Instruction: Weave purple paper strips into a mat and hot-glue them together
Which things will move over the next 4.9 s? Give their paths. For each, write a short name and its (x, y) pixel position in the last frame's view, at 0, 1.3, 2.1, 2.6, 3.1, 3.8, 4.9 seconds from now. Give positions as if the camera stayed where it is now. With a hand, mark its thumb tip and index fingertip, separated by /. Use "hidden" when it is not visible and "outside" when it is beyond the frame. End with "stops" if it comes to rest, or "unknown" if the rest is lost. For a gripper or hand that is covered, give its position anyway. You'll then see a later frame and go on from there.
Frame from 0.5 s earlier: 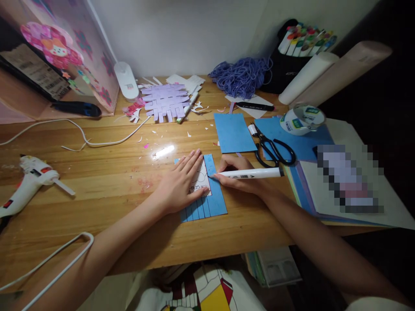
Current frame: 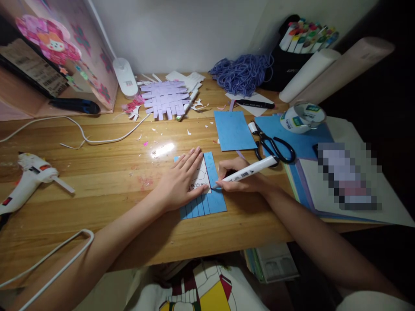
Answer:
white marker pen: (246, 172) (250, 162) (254, 181) (256, 183) (258, 189) (257, 193) (239, 197)
white printed card: (201, 176) (205, 199) (206, 199) (206, 199) hidden hidden (188, 182)
blue paper square with drawn lines: (204, 195) (204, 195) (204, 195) (204, 195) (204, 195) (204, 195) (183, 160)
left hand: (207, 187)/(204, 154) (213, 212)/(207, 176) stops
right hand: (216, 184)/(225, 183) (217, 167)/(226, 170) (218, 179)/(227, 182) (218, 185)/(229, 189) (221, 190)/(229, 192) (222, 202)/(232, 206) (218, 186)/(210, 174)

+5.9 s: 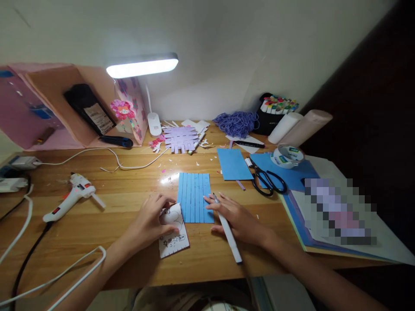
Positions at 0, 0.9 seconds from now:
white printed card: (173, 231) (200, 219)
left hand: (178, 226)/(175, 204) (204, 235)/(203, 200)

